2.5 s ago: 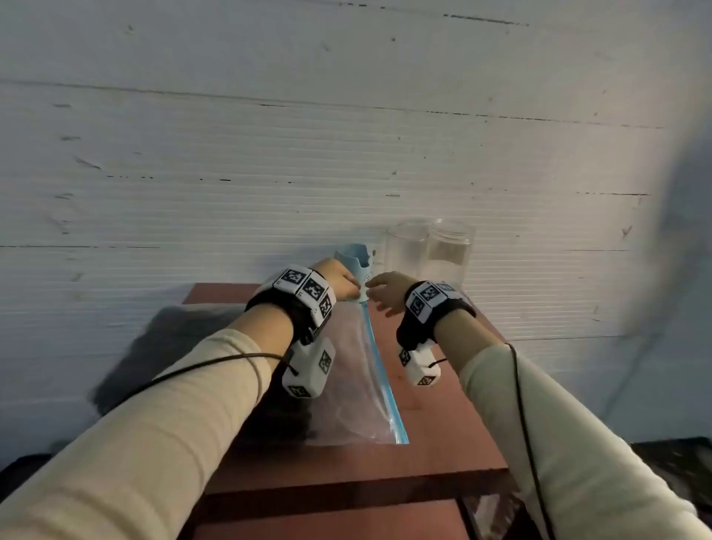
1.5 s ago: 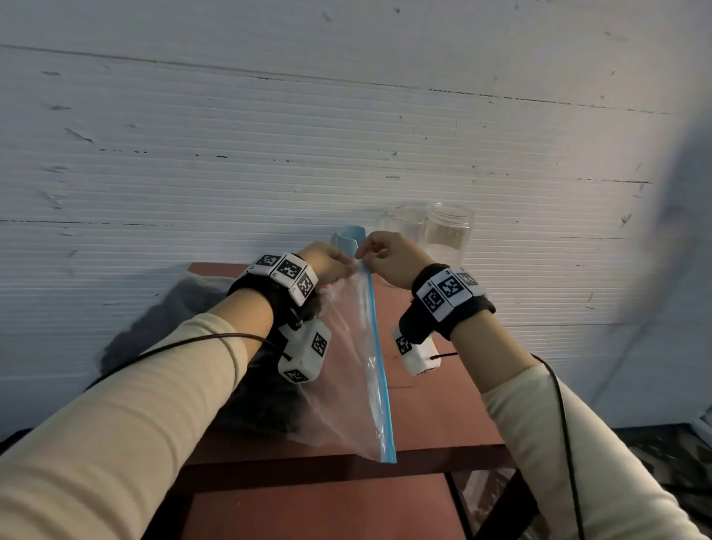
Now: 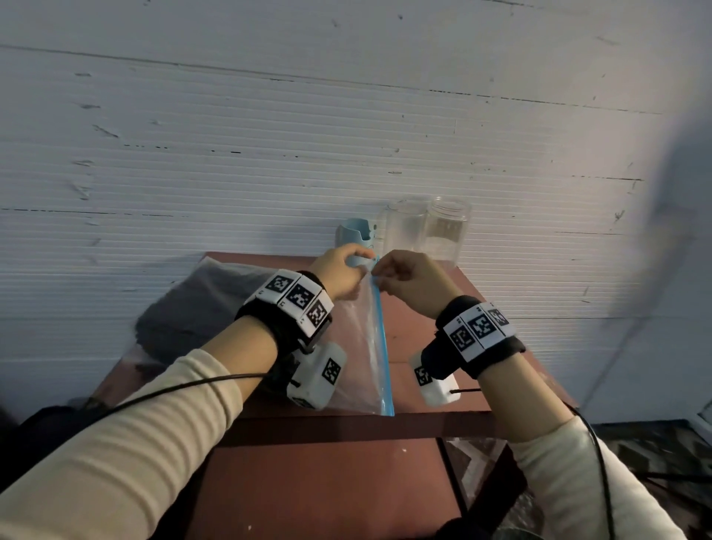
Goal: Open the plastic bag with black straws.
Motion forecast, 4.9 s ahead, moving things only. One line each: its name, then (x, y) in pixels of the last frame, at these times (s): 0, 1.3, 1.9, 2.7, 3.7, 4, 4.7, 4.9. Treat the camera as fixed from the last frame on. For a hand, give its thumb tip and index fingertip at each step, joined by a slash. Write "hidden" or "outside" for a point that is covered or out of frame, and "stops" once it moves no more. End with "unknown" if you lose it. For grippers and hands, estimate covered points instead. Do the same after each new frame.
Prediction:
clear zip bag of black straws: (256, 328) (257, 314) (255, 312) (256, 324) (254, 323) (279, 257) (305, 286) (295, 293)
left hand: (365, 267)/(378, 259) (370, 284)/(376, 278) (356, 279)/(366, 272) (336, 270)/(346, 262) (253, 257)/(285, 236) (259, 201)/(282, 158) (277, 236)/(281, 219) (272, 236)/(278, 223)
right hand: (377, 282)/(373, 277) (399, 357)/(385, 356) (386, 294)/(382, 294) (360, 286)/(353, 281) (303, 293)/(304, 269) (333, 226)/(313, 192) (337, 237)/(331, 239) (314, 274)/(324, 253)

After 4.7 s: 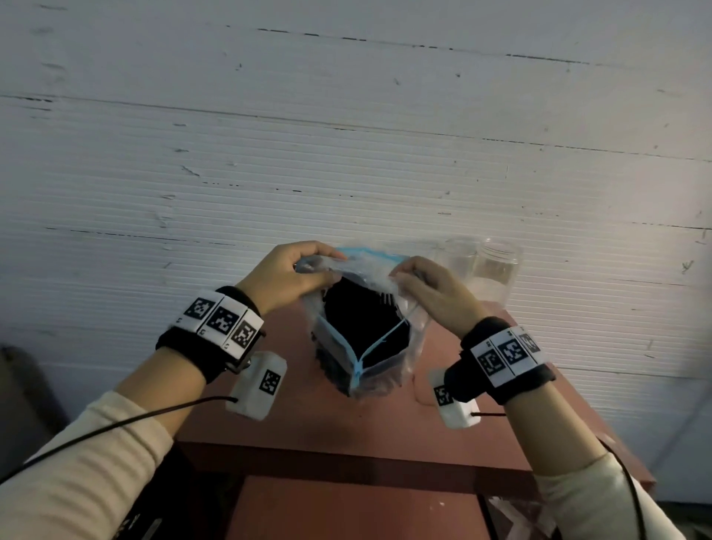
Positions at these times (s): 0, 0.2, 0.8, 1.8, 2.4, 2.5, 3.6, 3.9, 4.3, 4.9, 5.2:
clear zip bag of black straws: (365, 323) (355, 330) (355, 338) (358, 312) (340, 283) (338, 284) (327, 290) (326, 291) (324, 294) (333, 294) (338, 298)
left hand: (341, 273)/(345, 258) (336, 273)/(342, 261) (329, 282)/(337, 278) (316, 249)/(333, 249) (320, 225)/(314, 220) (314, 221)/(311, 228) (345, 287)/(312, 256) (318, 306)/(296, 278) (318, 320)/(295, 294) (327, 270)/(316, 301) (304, 302)/(295, 297)
right hand: (395, 278)/(390, 279) (373, 312)/(382, 292) (392, 283)/(387, 287) (388, 362)/(396, 304) (388, 292)/(396, 260) (378, 299)/(389, 256) (358, 290)/(364, 282) (352, 321)/(344, 294) (375, 238)/(391, 239) (386, 240)/(390, 250) (414, 238)/(414, 249)

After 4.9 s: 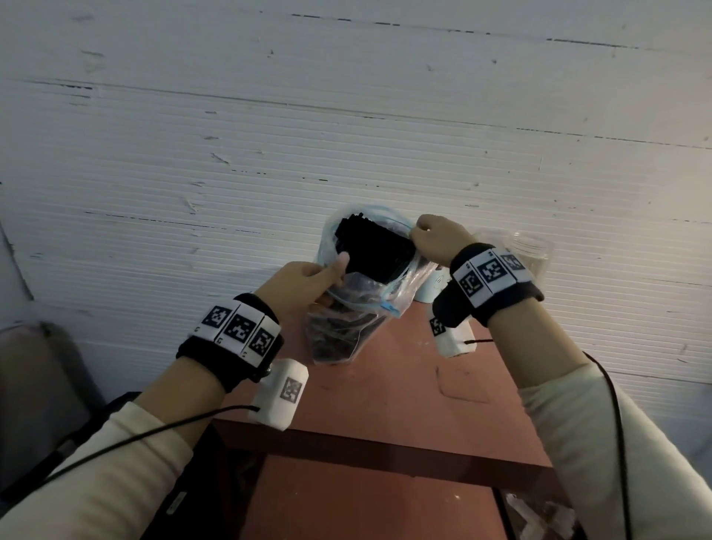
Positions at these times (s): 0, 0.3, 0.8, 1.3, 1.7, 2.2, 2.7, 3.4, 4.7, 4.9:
clear zip bag of black straws: (362, 283) (366, 287) (366, 289) (375, 284) (390, 294) (382, 304) (380, 313) (371, 331) (365, 329) (369, 320)
left hand: (358, 258)/(344, 289) (333, 290)/(324, 285) (320, 291)/(316, 266) (328, 271)/(340, 240) (342, 283)/(358, 241) (338, 254)/(358, 236) (352, 259)/(354, 244) (341, 265)/(352, 255) (323, 269)/(343, 258) (323, 267)/(343, 252)
right hand: (415, 230)/(419, 241) (444, 229)/(444, 241) (443, 255)/(441, 263) (439, 262)/(436, 226) (454, 244)/(456, 234) (443, 270)/(428, 265) (401, 275)/(425, 263) (397, 263)/(390, 259) (410, 284)/(418, 303) (415, 276)/(417, 293)

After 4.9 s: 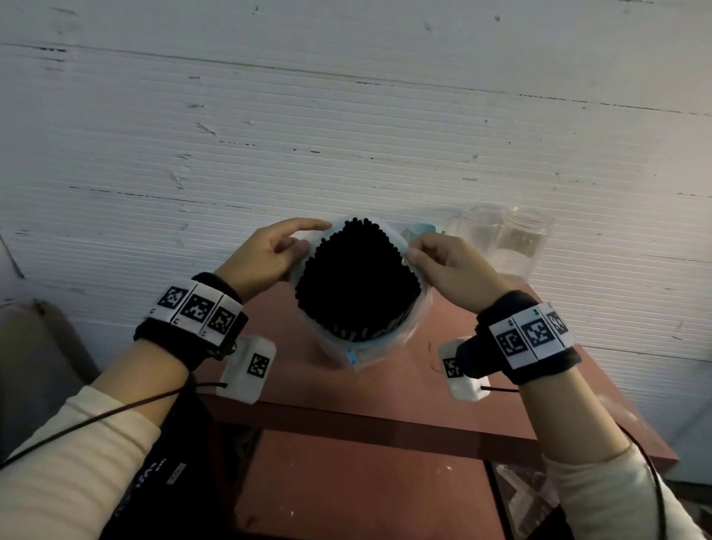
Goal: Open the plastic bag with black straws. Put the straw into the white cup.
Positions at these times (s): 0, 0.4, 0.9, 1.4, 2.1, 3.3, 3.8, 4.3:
clear zip bag of black straws: (358, 295) (371, 291) (366, 281) (364, 285) (374, 286) (386, 288) (373, 281) (339, 250)
left hand: (310, 240)/(331, 225) (320, 250)/(331, 238) (318, 245)/(316, 215) (328, 261)/(338, 232) (332, 262)/(342, 228) (341, 259)/(357, 233) (329, 240)/(340, 216) (321, 209)/(340, 187)
right hand: (406, 250)/(408, 267) (418, 255)/(411, 245) (420, 259)/(410, 216) (402, 282)/(401, 245) (432, 243)/(422, 226) (440, 200)/(426, 189) (383, 245)/(361, 198) (373, 225)/(383, 183)

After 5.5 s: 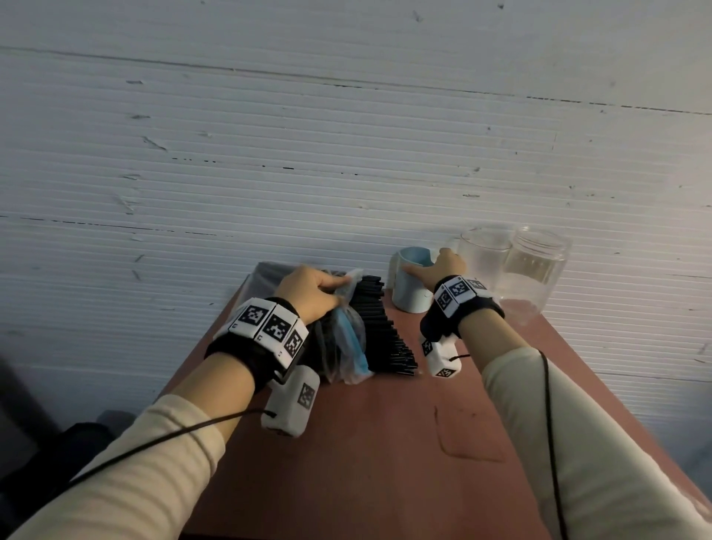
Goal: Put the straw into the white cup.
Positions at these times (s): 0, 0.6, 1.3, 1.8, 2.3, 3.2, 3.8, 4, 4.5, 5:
clear zip bag of black straws: (328, 325) (330, 333) (329, 341) (323, 339) (322, 339) (327, 341) (306, 334) stops
pale blue-white cup: (412, 279) (475, 326) (528, 361) stops
bundle of black straws: hidden hidden hidden (383, 319) (379, 317) (406, 323) (551, 317) (605, 269) (523, 366) (544, 387)
left hand: (347, 297)/(348, 276) (344, 315)/(354, 291) (327, 305)/(343, 279) (329, 307)/(340, 280) (324, 305)/(339, 279) (337, 303)/(353, 281) (506, 314)/(467, 327) (556, 288)/(518, 307) (558, 355)/(545, 375) (583, 401)/(573, 410)
right hand: (403, 261)/(438, 257) (470, 307)/(493, 305) (378, 307)/(382, 284) (396, 312)/(394, 309) (400, 311)/(387, 304) (413, 316)/(402, 311) (565, 299)/(550, 279) (632, 231)/(634, 188) (523, 291)/(507, 278) (510, 365)/(507, 330)

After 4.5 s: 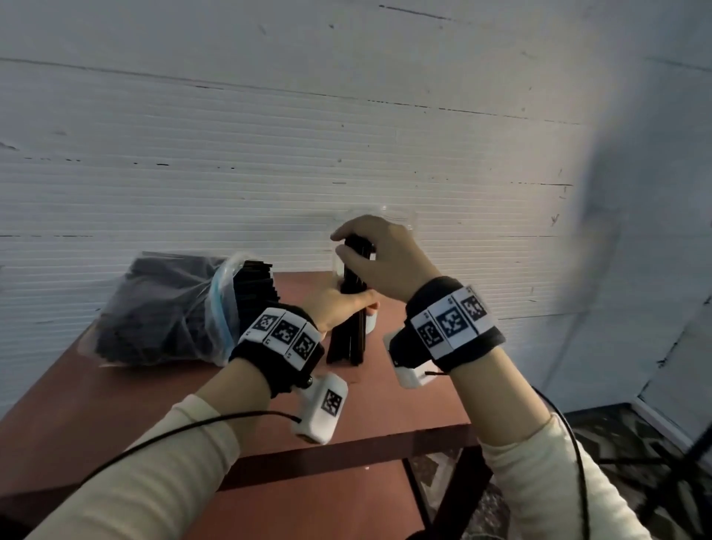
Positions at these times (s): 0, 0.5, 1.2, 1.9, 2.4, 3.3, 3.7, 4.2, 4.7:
pale blue-white cup: (368, 312) (368, 307) (369, 302) (373, 304) (369, 296) stops
bundle of black straws: (353, 301) (363, 311) (393, 228) (365, 260) stops
bundle of black straws: hidden hidden hidden hidden hidden hidden (243, 277) (258, 276) (276, 277)
left hand: (385, 293)/(377, 308) (396, 320)/(385, 325) (386, 297)/(353, 268) (391, 302)/(364, 272) (257, 262)/(255, 250) (201, 267)/(222, 249) (209, 267)/(225, 252) (210, 272)/(226, 253) (275, 289)/(267, 244)
right hand: (341, 243)/(333, 236) (333, 296)/(342, 277) (386, 197)/(396, 211) (370, 229)/(393, 219) (303, 322)/(307, 299) (216, 290)/(200, 270) (239, 287)/(237, 259) (264, 278)/(253, 264) (290, 279)/(281, 264)

